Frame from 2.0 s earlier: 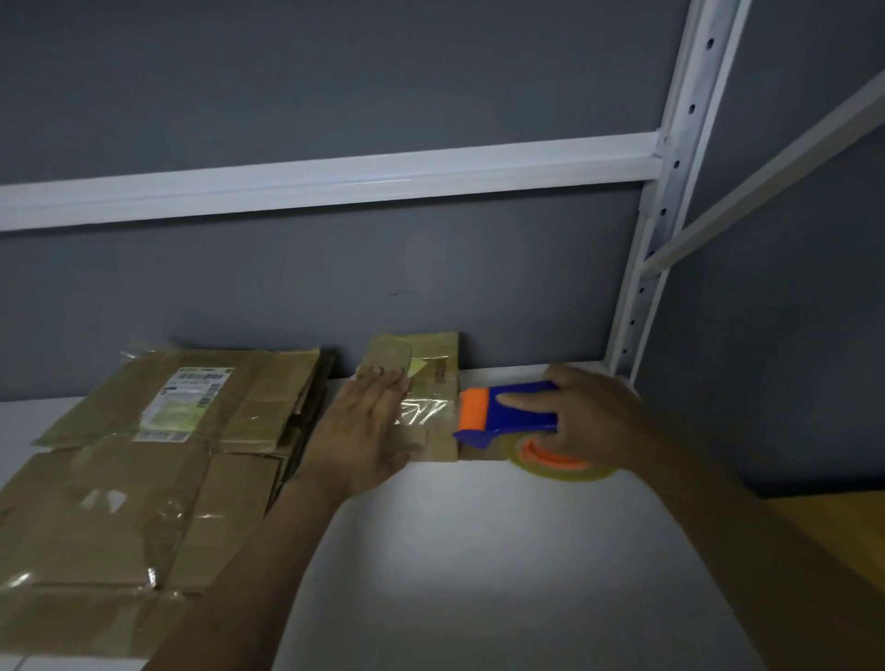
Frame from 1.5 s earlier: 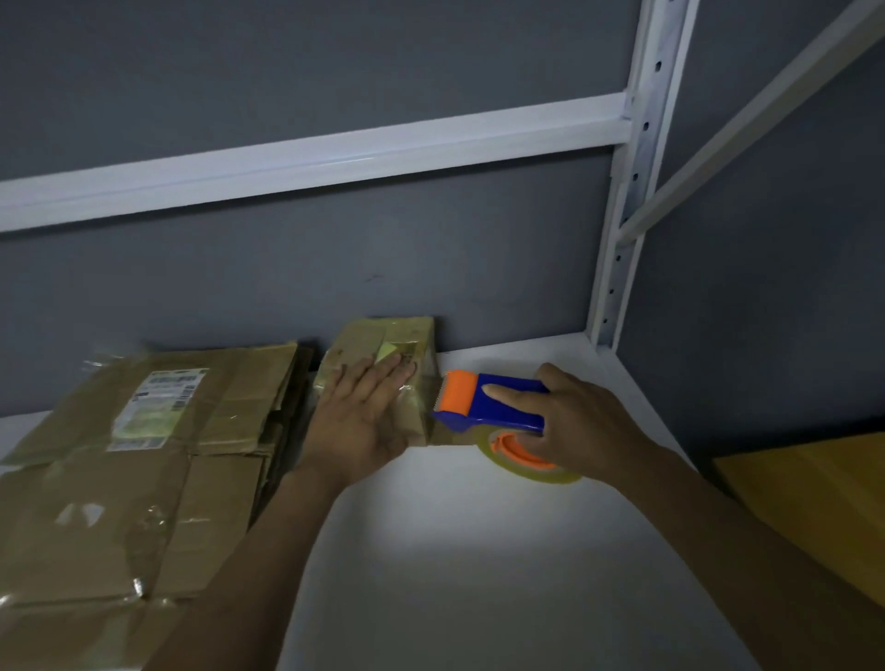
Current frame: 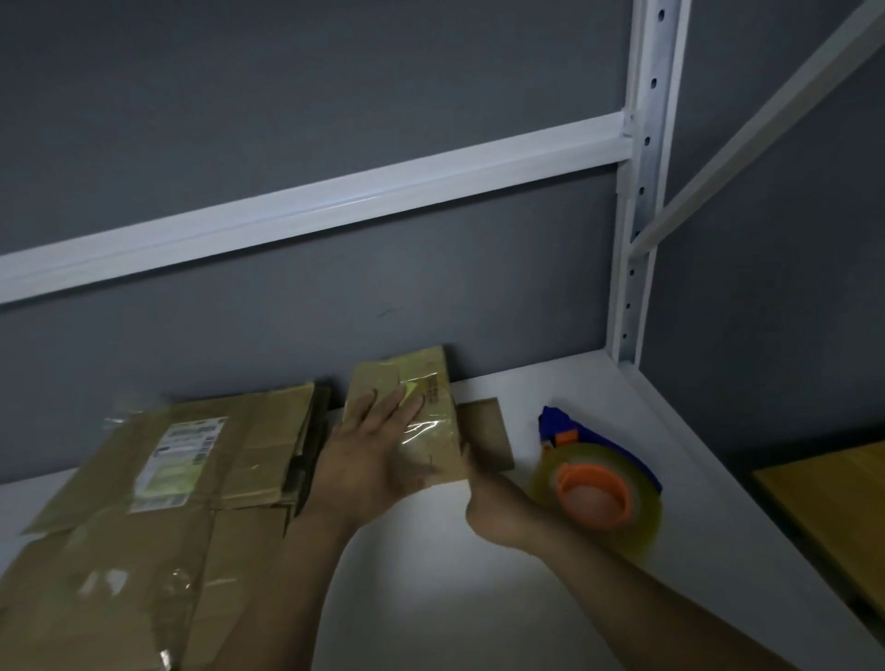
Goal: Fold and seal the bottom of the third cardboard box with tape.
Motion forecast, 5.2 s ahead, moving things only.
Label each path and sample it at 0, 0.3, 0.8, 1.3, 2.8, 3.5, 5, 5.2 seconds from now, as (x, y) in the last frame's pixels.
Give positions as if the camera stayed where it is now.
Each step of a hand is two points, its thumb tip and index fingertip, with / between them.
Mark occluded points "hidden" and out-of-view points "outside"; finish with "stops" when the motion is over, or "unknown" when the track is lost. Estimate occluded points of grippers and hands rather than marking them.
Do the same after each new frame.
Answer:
blue and orange tape dispenser: (599, 487) (599, 487) (599, 487) (599, 487) (599, 487) (597, 496) (547, 453) (559, 445)
small cardboard box with yellow sticker: (408, 419) (426, 425) (426, 422) (424, 421) (417, 463) (427, 452) (425, 465) (425, 465)
left hand: (440, 477)/(418, 395) (386, 464)/(401, 413) (402, 453)/(389, 418) (426, 427)/(388, 426) (421, 479)/(371, 435) (471, 458)/(451, 426) (376, 425)/(377, 428) (353, 458)/(353, 464)
right hand: (471, 495)/(462, 434) (488, 434)/(446, 385) (463, 427)/(442, 383) (435, 432)/(441, 405) (443, 456)/(431, 406) (607, 471)/(624, 469) (549, 452)/(509, 373) (548, 440)/(512, 371)

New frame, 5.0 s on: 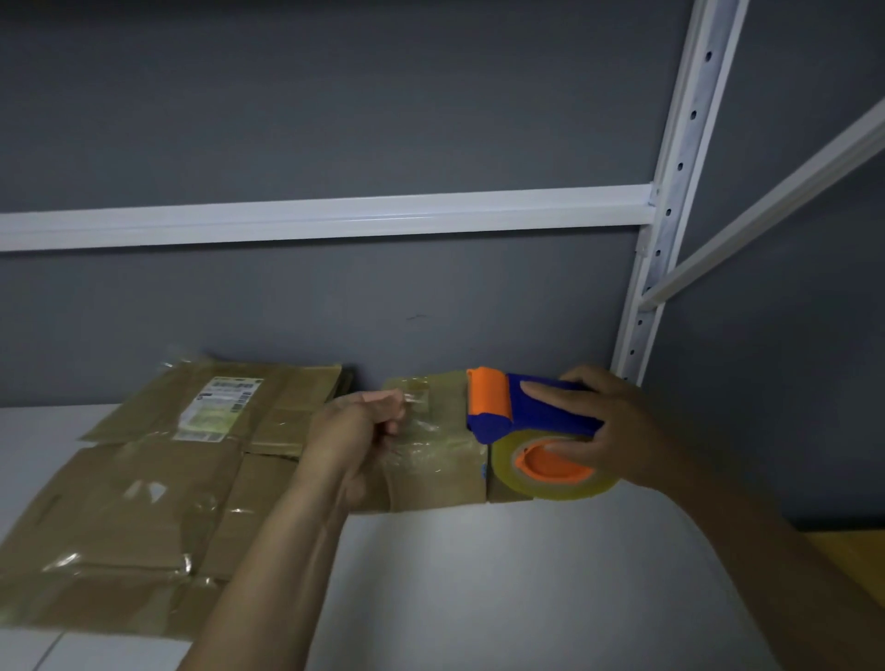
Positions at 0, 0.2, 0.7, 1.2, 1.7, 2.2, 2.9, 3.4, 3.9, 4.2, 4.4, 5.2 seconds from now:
blue and orange tape dispenser: (541, 434) (550, 437) (524, 438) (490, 434) (524, 450) (552, 470) (560, 474) (586, 500) stops
small cardboard box with yellow sticker: (436, 443) (436, 443) (431, 439) (416, 431) (419, 425) (418, 420) (423, 415) (426, 418) (417, 417) (421, 417) (419, 421) (424, 426)
left hand: (400, 400)/(403, 400) (374, 426)/(373, 430) (375, 445)/(379, 464) (424, 470)/(396, 393) (437, 469)/(428, 396) (441, 480)/(435, 408) (455, 459)/(441, 393) (431, 411)/(429, 382) (433, 413)/(427, 382) (435, 415)/(431, 384) (427, 400)/(417, 383) (405, 463)/(397, 423)
right hand: (541, 446)/(519, 374) (542, 441)/(522, 377) (506, 439)/(485, 377) (470, 426)/(445, 373) (508, 444)/(484, 394) (543, 466)/(520, 411) (538, 456)/(534, 414) (519, 416)/(519, 436) (451, 447)/(450, 446) (468, 407)/(456, 410) (464, 434)/(466, 401) (447, 455)/(445, 405)

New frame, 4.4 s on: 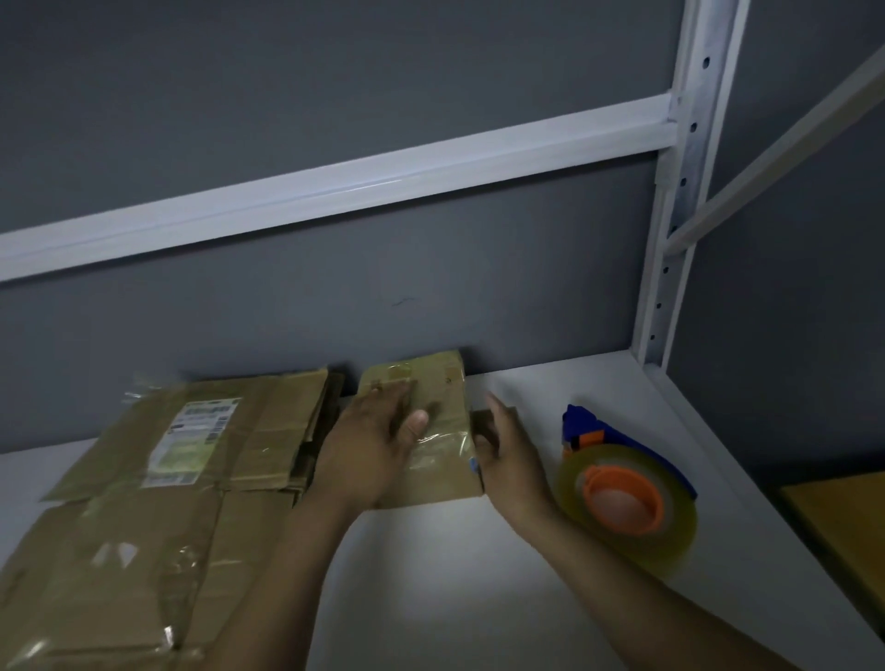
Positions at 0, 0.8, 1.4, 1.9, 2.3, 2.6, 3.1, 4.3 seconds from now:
small cardboard box with yellow sticker: (418, 429) (425, 435) (423, 436) (425, 450) (437, 467) (443, 475) (447, 479) (434, 492)
left hand: (422, 406)/(411, 383) (407, 481)/(393, 432) (405, 462)/(396, 430) (401, 465)/(401, 435) (414, 475)/(397, 413) (422, 436)/(413, 411) (422, 433)/(416, 460) (303, 493)/(370, 509)
right hand: (473, 433)/(471, 394) (456, 464)/(446, 404) (451, 449)/(442, 416) (469, 437)/(448, 419) (501, 408)/(474, 395) (447, 422)/(444, 387) (463, 427)/(498, 376) (514, 440)/(498, 457)

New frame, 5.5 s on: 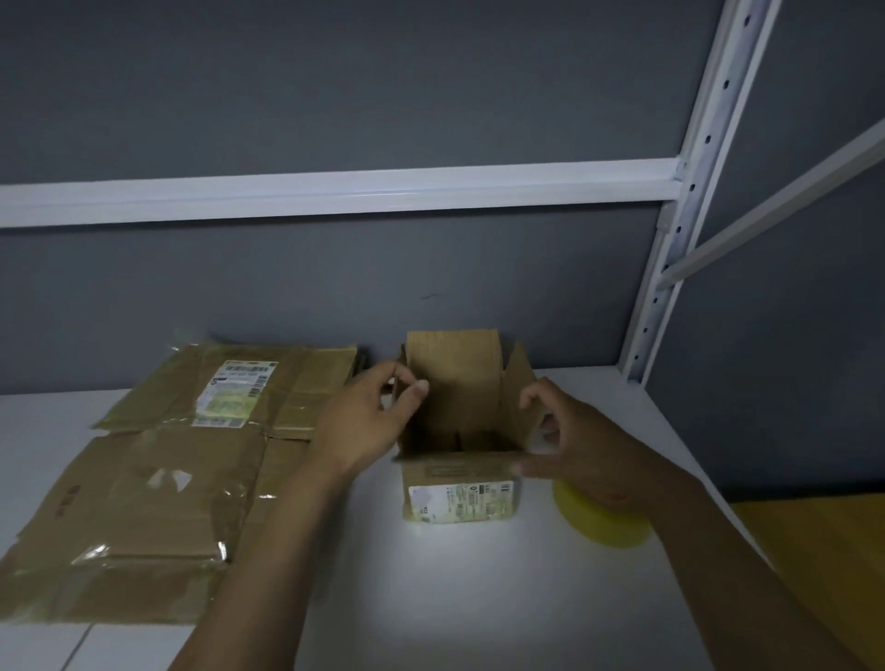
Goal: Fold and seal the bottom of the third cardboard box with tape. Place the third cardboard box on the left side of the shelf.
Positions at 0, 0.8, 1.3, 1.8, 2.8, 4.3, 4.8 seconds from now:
small cardboard box with yellow sticker: (462, 437) (466, 436) (460, 436) (449, 455) outside outside outside
left hand: (423, 380)/(420, 375) (418, 372)/(426, 327) (410, 391)/(389, 351) (407, 514)/(385, 459) outside outside outside
right hand: (508, 467)/(516, 411) (491, 442)/(519, 418) (488, 449)/(520, 374) (507, 483)/(510, 434) outside outside outside

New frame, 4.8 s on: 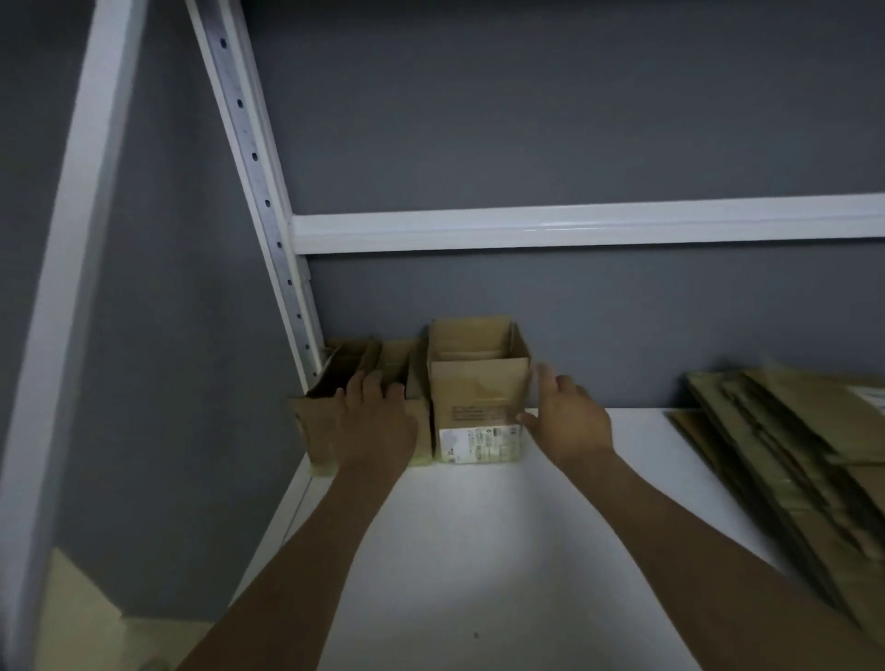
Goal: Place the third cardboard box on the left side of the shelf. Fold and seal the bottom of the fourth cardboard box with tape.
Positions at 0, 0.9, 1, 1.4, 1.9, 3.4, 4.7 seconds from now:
larger cardboard box with shipping label: (837, 422) outside outside outside outside outside outside
left hand: (414, 409)/(397, 379) outside outside outside outside outside outside
right hand: (521, 408)/(542, 362) outside outside outside outside outside outside

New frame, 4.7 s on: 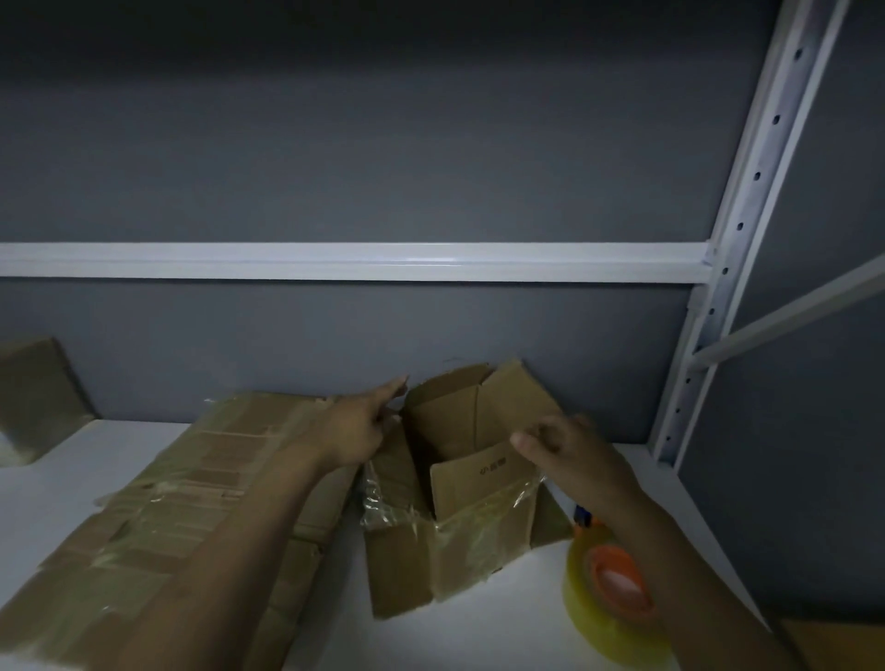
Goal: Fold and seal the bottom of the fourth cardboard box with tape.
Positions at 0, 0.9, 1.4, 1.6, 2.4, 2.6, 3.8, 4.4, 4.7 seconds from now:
blue and orange tape dispenser: (618, 587) (618, 587) (618, 587) (618, 587) (618, 587) (618, 587) (568, 408) (527, 410) (524, 413)
larger cardboard box with shipping label: (467, 487) (445, 500) (453, 500) (455, 500) (475, 517) (475, 518) (480, 527) stops
left hand: (394, 419)/(405, 372) (397, 387)/(409, 379) (449, 422)/(419, 391) (442, 420)/(414, 402) (415, 459)/(394, 447) (420, 467)/(399, 434) (497, 487)/(494, 450) (459, 366)/(474, 375) (465, 386)/(476, 392)
right hand: (510, 433)/(529, 430) (474, 474)/(475, 420) (463, 488)/(468, 468) (471, 495)/(470, 461) (497, 479)/(506, 444) (501, 474)/(508, 447) (590, 412)/(622, 399) (550, 415)/(566, 380) (541, 414)/(547, 372)

